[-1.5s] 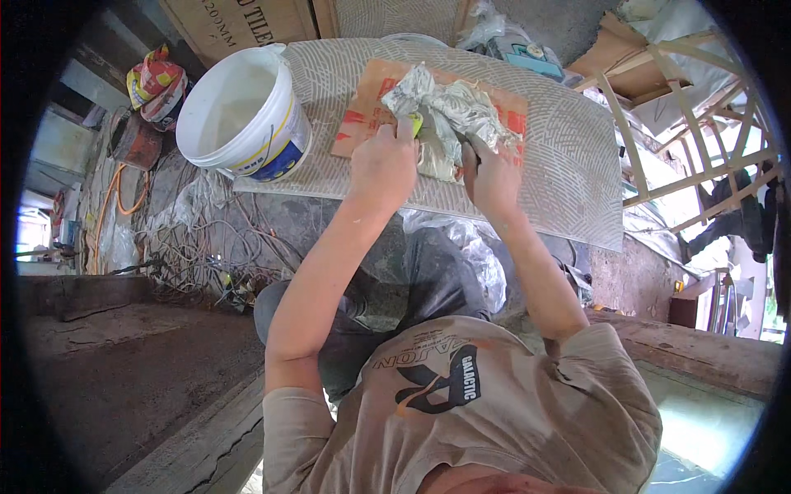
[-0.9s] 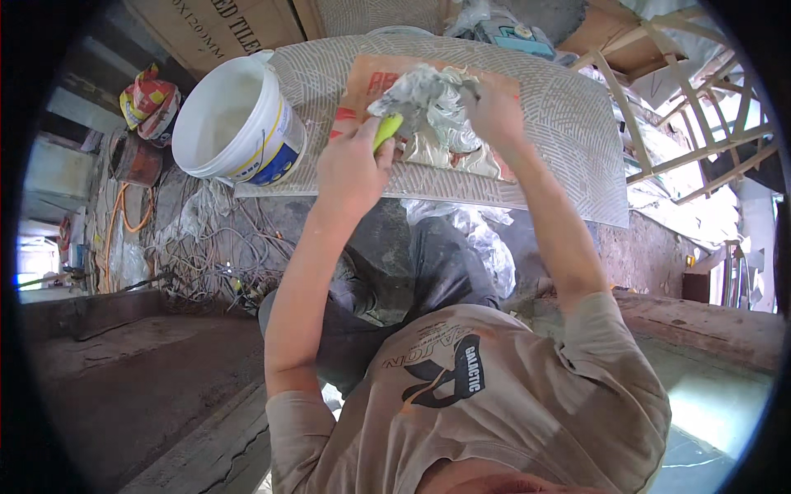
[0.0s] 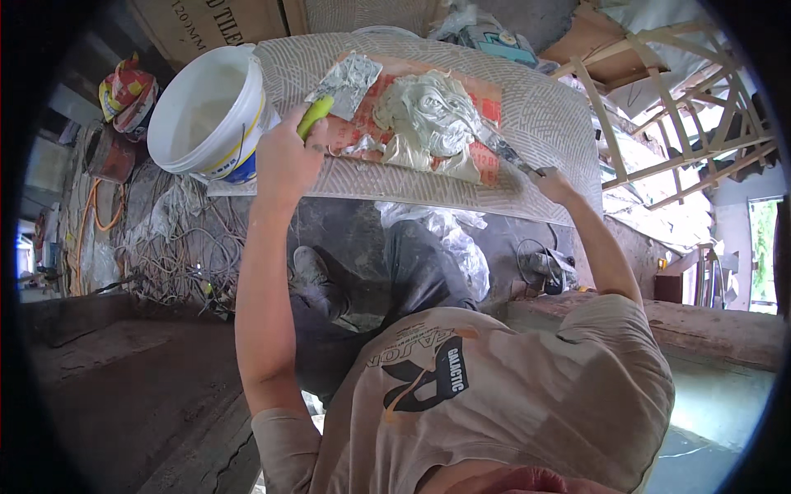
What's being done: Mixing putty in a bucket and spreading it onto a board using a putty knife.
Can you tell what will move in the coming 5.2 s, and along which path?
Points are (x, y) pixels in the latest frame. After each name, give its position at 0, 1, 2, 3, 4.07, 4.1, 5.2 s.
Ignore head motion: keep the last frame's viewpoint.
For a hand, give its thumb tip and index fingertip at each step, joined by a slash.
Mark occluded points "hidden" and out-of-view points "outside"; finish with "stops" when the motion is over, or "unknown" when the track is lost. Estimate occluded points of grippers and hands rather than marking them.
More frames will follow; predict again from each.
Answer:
white plastic bucket with blue and yellow label: (214, 115) (214, 115) (214, 115) (214, 115) (214, 115) (214, 115) (231, 130)
trowel with lime-green handle: (334, 95) (361, 92) (358, 97) (328, 98) (340, 124) stops
putty knife with dark handle: (510, 154) (408, 90) (413, 77) (477, 104) (512, 156) (510, 154) (491, 142)
left hand: (321, 121)/(308, 108) (364, 130)/(349, 114) (326, 123)/(339, 127) (311, 120)/(316, 128) (335, 138)/(314, 131) (333, 135)/(311, 127) (173, 155)/(162, 135)
right hand: (531, 172)/(539, 176) (425, 98)/(429, 103) (429, 95)/(434, 94) (497, 108)/(489, 122) (533, 173)/(519, 186) (530, 171)/(517, 184) (495, 149)/(500, 143)

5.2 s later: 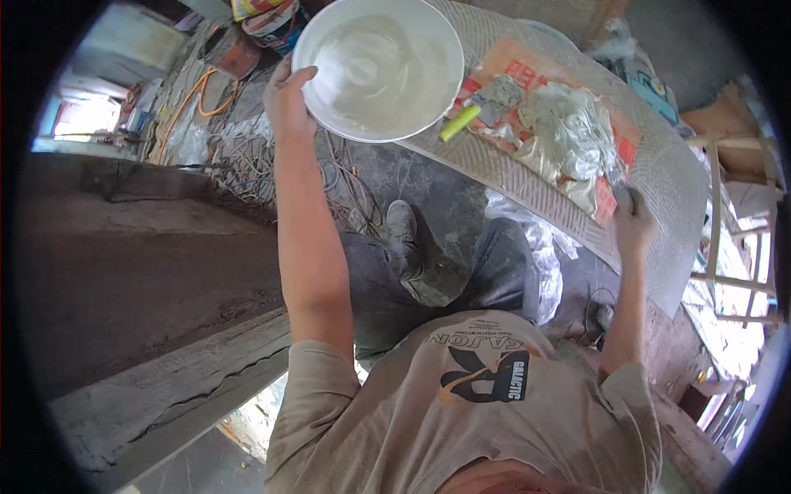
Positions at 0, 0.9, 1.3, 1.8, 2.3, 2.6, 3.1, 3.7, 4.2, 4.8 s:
white plastic bucket with blue and yellow label: (377, 69) (391, 37) (395, 38) (392, 40) (435, 62) (442, 54) (443, 58) (427, 68) (426, 84) (458, 61)
trowel with lime-green handle: (484, 107) (499, 106) (499, 111) (510, 115) (536, 96) (488, 50) (440, 39) (382, 33) (395, 42) (419, 76)
putty knife with dark handle: (617, 185) (627, 210) (627, 210) (627, 210) (627, 210) (627, 210) (627, 210) (627, 210) (627, 210) hidden
left hand: (312, 71)/(304, 50) (334, 40)/(328, 31) (335, 43)/(334, 34) (333, 55)/(327, 41) (375, 34)/(364, 18) (410, 20)/outside (393, 23)/(398, 1) (383, 21)/(388, 3) (402, 19)/(403, 4) (446, 17)/outside
right hand: (617, 193)/(623, 189) (488, 120)/(479, 133) (498, 123)/(479, 131) (515, 129)/(494, 134) (557, 111)/(533, 123) (490, 58)/(493, 69) (489, 51)/(503, 59) (426, 75)/(445, 63) (416, 86)/(423, 77) (460, 100)/(453, 90)

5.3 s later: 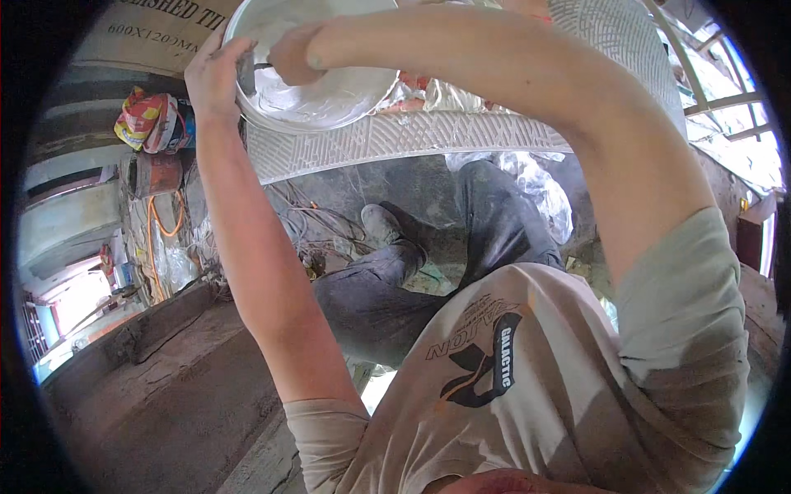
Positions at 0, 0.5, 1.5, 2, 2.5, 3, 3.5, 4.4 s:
white plastic bucket with blue and yellow label: (314, 74) (284, 84) (286, 81) (304, 72) (294, 70) (284, 83) (280, 72) (307, 88)
trowel with lime-green handle: (263, 65) (288, 94) (291, 97) (294, 41) (287, 49) (297, 89) (299, 74) (313, 67)
left hand: (234, 54)/(227, 34) (220, 76)/(211, 56) (224, 72)/(215, 51) (240, 53)/(230, 35) (238, 57)/(225, 38) (230, 101)/(208, 78) (230, 95)/(209, 75) (258, 76)/(231, 59)
right hand: (288, 82)/(285, 83) (330, 97)/(321, 92) (340, 93)/(331, 92) (323, 58)/(327, 63) (329, 60)/(325, 58) (336, 97)/(339, 98) (339, 76)/(343, 73) (354, 84)/(362, 78)

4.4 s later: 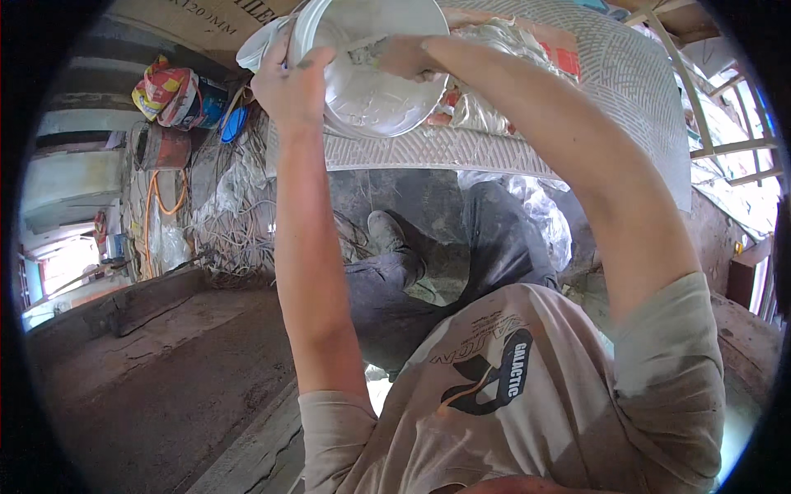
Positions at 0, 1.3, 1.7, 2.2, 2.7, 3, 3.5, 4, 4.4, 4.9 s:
white plastic bucket with blue and yellow label: (368, 72) (354, 57) (350, 59) (322, 61) (159, 163) (154, 173) (186, 48) (230, 43) stops
trowel with lime-green handle: (368, 54) (340, 54) (311, 34) (325, 63) (559, 88) (592, 74) (553, 56) (530, 51) (555, 88) (468, 100)
left hand: (324, 46)/(300, 23) (281, 61)/(266, 35) (283, 64)/(267, 37) (249, 90)/(239, 68) (172, 195)/(166, 179) (183, 189)/(181, 186) (187, 72)/(195, 69) (244, 104)/(248, 104) (311, 92)/(321, 91) (482, 133)/(483, 142)
right hand: (404, 81)/(413, 77) (381, 65)/(380, 63) (354, 64)/(351, 57) (384, 92)/(374, 77) (563, 139)/(566, 119) (593, 121)/(589, 111) (564, 95)/(561, 84) (548, 97)/(545, 89) (563, 129)/(557, 115) (520, 154)/(517, 136)

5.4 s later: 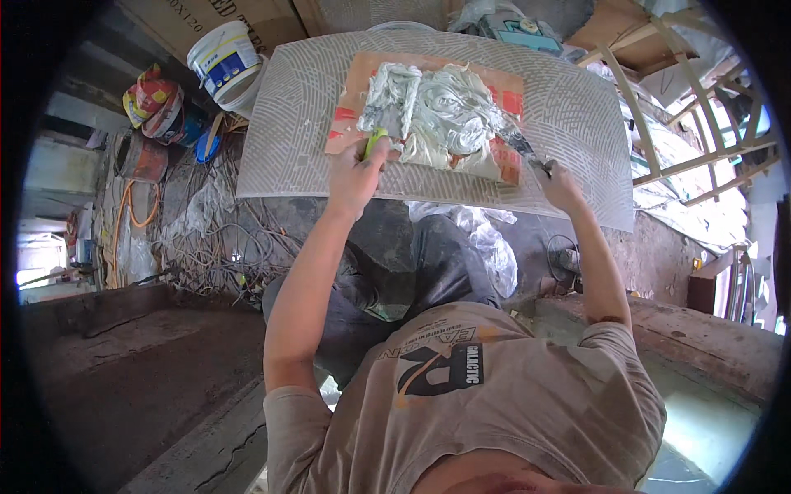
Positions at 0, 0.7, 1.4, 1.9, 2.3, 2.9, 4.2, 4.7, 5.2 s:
trowel with lime-green handle: (387, 114) (394, 97) (388, 124) (394, 124) (365, 108) (402, 102) (357, 112) (376, 100) (372, 100)
putty knife with dark handle: (526, 151) (437, 150) (458, 106) (437, 91) (473, 76) (444, 101) (499, 118) (488, 116) (411, 98)
left hand: (383, 140)/(386, 155) (402, 131)/(397, 138) (386, 149)/(381, 158) (394, 144)/(392, 150) (373, 133)/(367, 140) (403, 136)/(388, 134) (340, 128)/(356, 139) (383, 131)/(370, 131) (384, 134)/(367, 136)
right hand: (541, 169)/(545, 167) (448, 168)/(448, 176) (477, 122)/(478, 119) (461, 103)/(457, 93) (485, 82)/(495, 82) (457, 104)/(463, 107) (520, 129)/(517, 139) (505, 132)/(501, 145) (426, 110)/(415, 118)

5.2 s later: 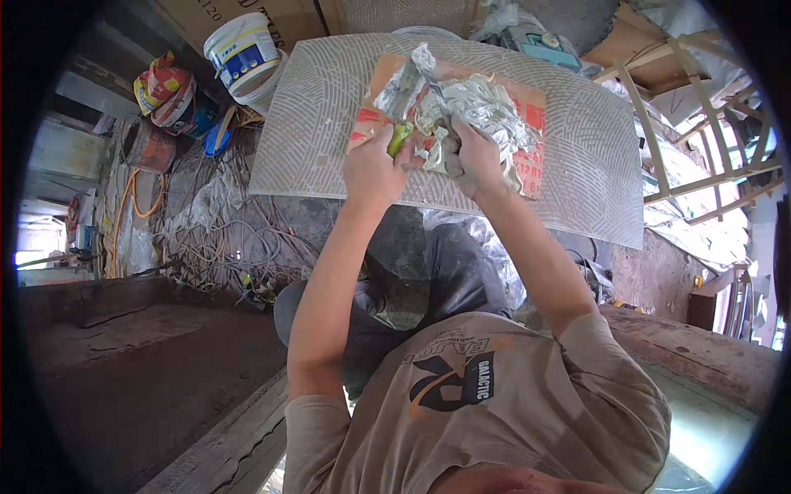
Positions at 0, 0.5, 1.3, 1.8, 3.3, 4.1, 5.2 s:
trowel with lime-green handle: (403, 104) (391, 92) (361, 103) (373, 111) (356, 114) (320, 107) (295, 144)
putty knife with dark handle: (441, 105) (473, 109) (464, 95) (421, 133) (488, 122) (545, 155) (524, 182)
left hand: (413, 140)/(395, 141) (398, 130)/(389, 132) (348, 124)/(365, 127) (348, 134)/(367, 138) (335, 131)/(357, 133) (316, 123)/(309, 134) (361, 141)/(347, 131)
right hand: (455, 119)/(443, 126) (477, 128)/(468, 135) (469, 118)/(468, 120) (440, 158)/(444, 139) (498, 140)/(492, 144) (554, 180)/(549, 192) (541, 190)/(541, 199)

